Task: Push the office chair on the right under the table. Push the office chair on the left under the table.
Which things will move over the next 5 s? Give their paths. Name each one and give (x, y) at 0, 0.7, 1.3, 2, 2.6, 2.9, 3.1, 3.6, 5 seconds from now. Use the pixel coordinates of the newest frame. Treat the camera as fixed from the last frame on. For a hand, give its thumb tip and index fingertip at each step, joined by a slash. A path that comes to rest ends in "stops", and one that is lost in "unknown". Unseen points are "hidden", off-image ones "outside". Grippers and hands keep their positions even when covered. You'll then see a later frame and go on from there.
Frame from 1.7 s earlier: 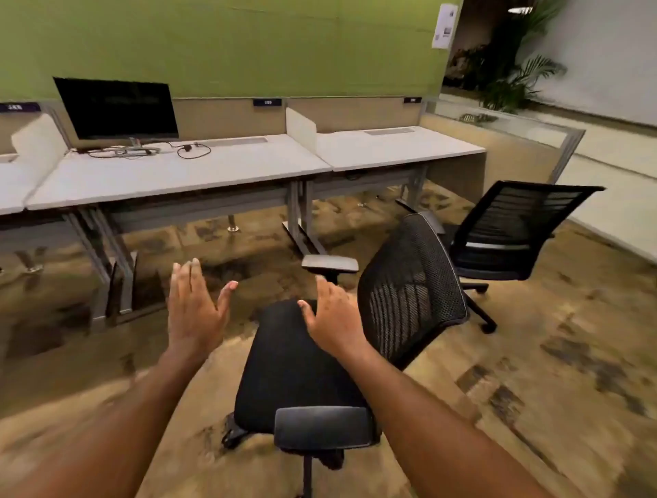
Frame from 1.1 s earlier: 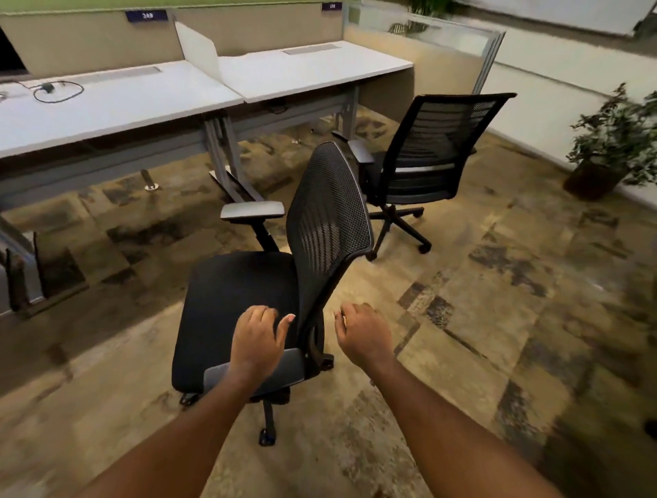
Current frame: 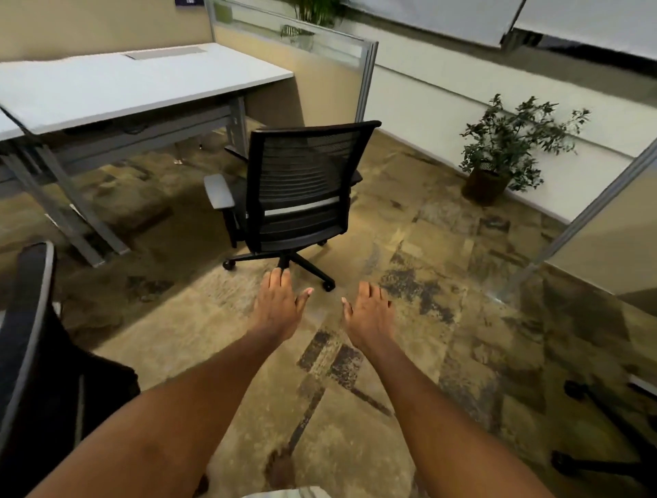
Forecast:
black mesh office chair: (298, 202) (298, 202) (300, 203) (279, 193) (261, 178) (244, 166) (237, 162) (225, 154) (196, 188)
left hand: (310, 281)/(286, 267) (314, 119)/(289, 113) (311, 126)/(285, 131) (281, 113)/(256, 117) (250, 100)/(227, 103) (231, 89)/(208, 91) (222, 81)/(199, 85) (203, 73)/(179, 77) (201, 166)/(188, 179)
right hand: (347, 292)/(362, 279) (370, 144)/(380, 125) (349, 131)/(348, 128) (317, 119)/(318, 118) (287, 104)/(287, 102) (270, 94)/(268, 93) (262, 89)/(259, 88) (244, 84)/(241, 81) (222, 167)/(218, 154)

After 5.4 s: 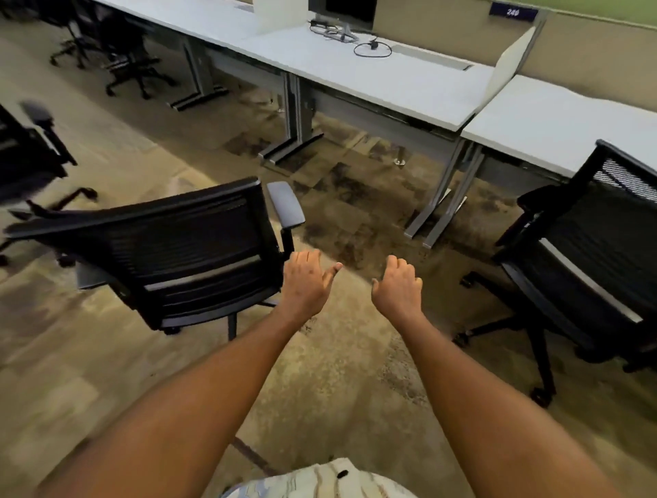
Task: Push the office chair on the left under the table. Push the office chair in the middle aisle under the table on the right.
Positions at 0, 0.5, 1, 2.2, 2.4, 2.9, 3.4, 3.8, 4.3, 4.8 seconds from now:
black mesh office chair: (190, 267) (220, 266) (222, 269) (251, 208) (267, 199) (297, 176) (312, 163) (317, 156) (324, 149) (324, 149)
left hand: (330, 262)/(312, 260) (111, 227)/(75, 221) (125, 209)/(89, 209) (201, 120)/(176, 124) (217, 103)/(198, 110) (262, 81)/(246, 85) (281, 82)/(270, 67) (280, 85)/(273, 59) (218, 107)/(204, 96) (71, 146)/(53, 143)
right hand: (367, 277)/(382, 261) (181, 220)/(193, 180) (188, 203)/(193, 189) (243, 121)/(245, 119) (264, 112)/(263, 109) (305, 91)/(302, 87) (328, 79)/(326, 74) (337, 76)/(338, 66) (261, 120)/(271, 103) (140, 149)/(145, 138)

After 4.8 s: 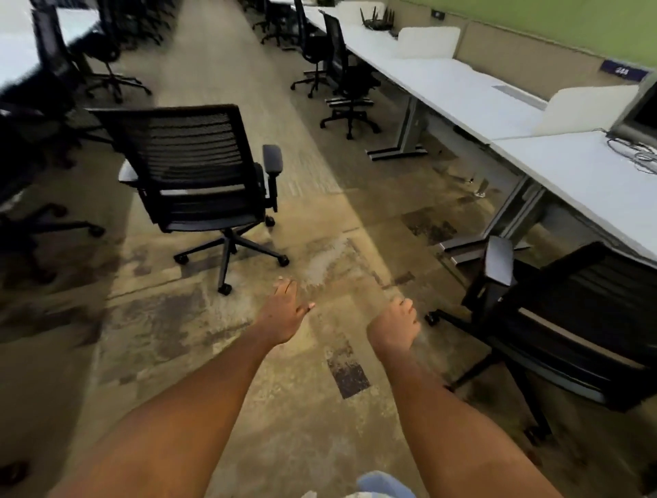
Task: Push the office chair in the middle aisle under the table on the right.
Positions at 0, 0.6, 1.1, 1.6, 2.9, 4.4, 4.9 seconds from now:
black mesh office chair: (200, 185) (200, 185) (200, 185) (211, 202) (250, 166) (341, 139) (366, 135)
left hand: (303, 298)/(285, 277) (152, 221)/(137, 221) (121, 125)/(111, 134) (152, 111)/(139, 106) (228, 87)/(220, 83) (332, 73)/(327, 72) (363, 71)/(355, 69)
right hand: (377, 320)/(388, 302) (222, 221)/(229, 208) (183, 129)/(192, 113) (197, 113)/(203, 104) (267, 83)/(268, 85) (363, 79)/(363, 76) (387, 81)/(391, 74)

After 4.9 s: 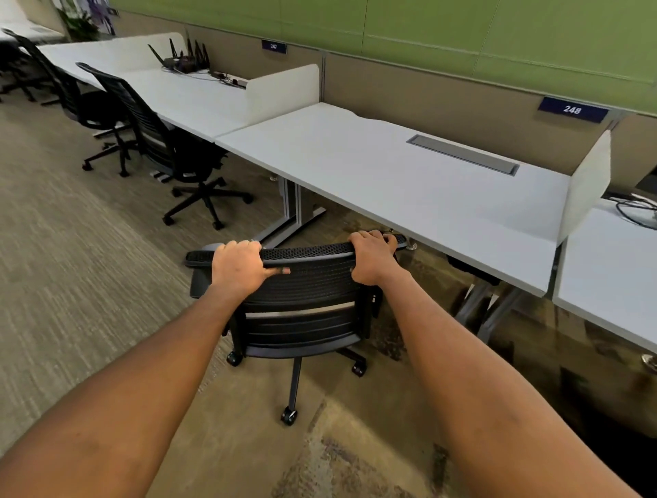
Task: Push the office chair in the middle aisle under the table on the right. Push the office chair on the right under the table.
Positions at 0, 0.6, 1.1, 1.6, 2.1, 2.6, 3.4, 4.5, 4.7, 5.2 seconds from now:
black mesh office chair: (301, 308) (315, 286) (314, 283) (303, 284) (303, 284) (303, 284) hidden hidden hidden hidden
left hand: (289, 267)/(258, 258) (299, 234)/(290, 221) (297, 241)/(280, 218) (281, 338)/(271, 317) (253, 490)/(250, 448) outside unknown
right hand: (354, 269)/(349, 245) (374, 233)/(365, 221) (363, 249)/(364, 208) (346, 352)/(368, 319) outside/(351, 489) outside unknown

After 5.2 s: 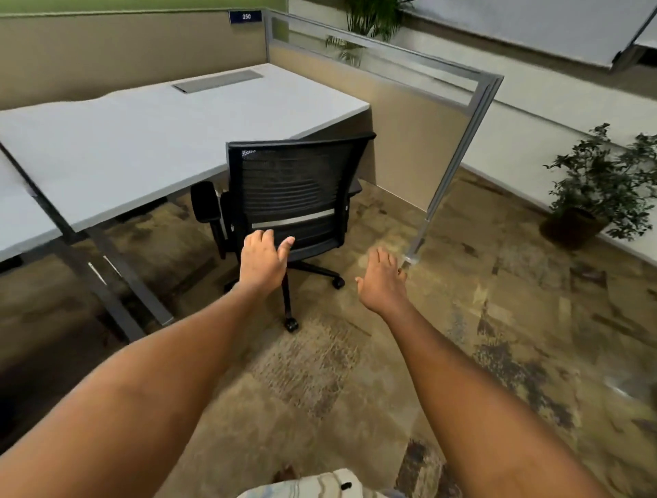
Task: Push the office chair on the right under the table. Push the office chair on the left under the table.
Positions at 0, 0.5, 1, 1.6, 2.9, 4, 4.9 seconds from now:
black mesh office chair: (293, 211) (293, 211) (287, 226) (300, 216) (278, 194) (191, 248) (191, 248)
left hand: (286, 239)/(270, 238) (281, 147)/(259, 143) (310, 145)/(279, 146) (328, 133)/(303, 134) (300, 108)/(281, 117) (306, 155)/(288, 154) (261, 336)/(240, 356)
right hand: (358, 277)/(370, 254) (344, 178)/(350, 153) (351, 149)/(348, 136) (354, 127)/(343, 128) (324, 105)/(315, 107) (320, 144)/(318, 124) (282, 279)/(272, 266)

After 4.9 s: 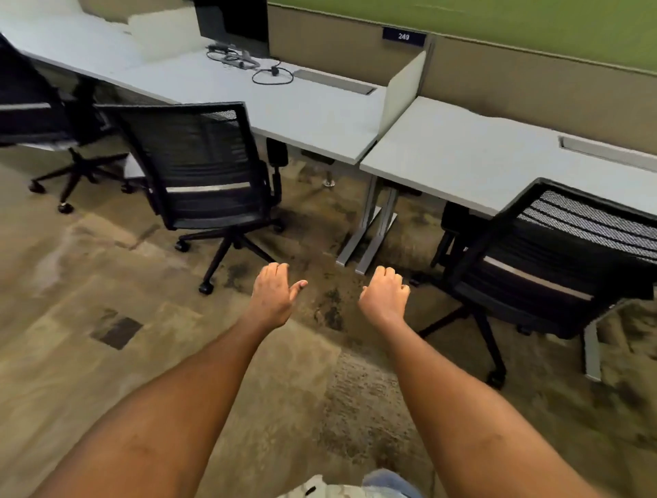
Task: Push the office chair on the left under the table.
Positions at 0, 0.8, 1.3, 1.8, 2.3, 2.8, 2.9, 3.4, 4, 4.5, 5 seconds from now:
black mesh office chair: (205, 183) (205, 183) (164, 138) (150, 132) (129, 124) (132, 114) (136, 108) (148, 98) (151, 95) (136, 94) (133, 102)
left hand: (294, 282)/(278, 275) (141, 177)/(124, 177) (141, 114)/(122, 108) (143, 105)/(133, 104) (121, 96)/(115, 100) (127, 77)/(123, 88) (129, 74)/(125, 85) (141, 66)/(138, 77) (150, 64)/(148, 74) (130, 87)/(124, 65) (99, 118)/(100, 113)
right hand: (362, 287)/(370, 274) (204, 187)/(211, 173) (195, 117)/(197, 100) (191, 111)/(194, 107) (164, 112)/(172, 107) (158, 99)/(162, 98) (160, 97)/(163, 96) (174, 90)/(177, 90) (176, 90)/(180, 84) (158, 99)/(169, 79) (129, 126)/(139, 117)

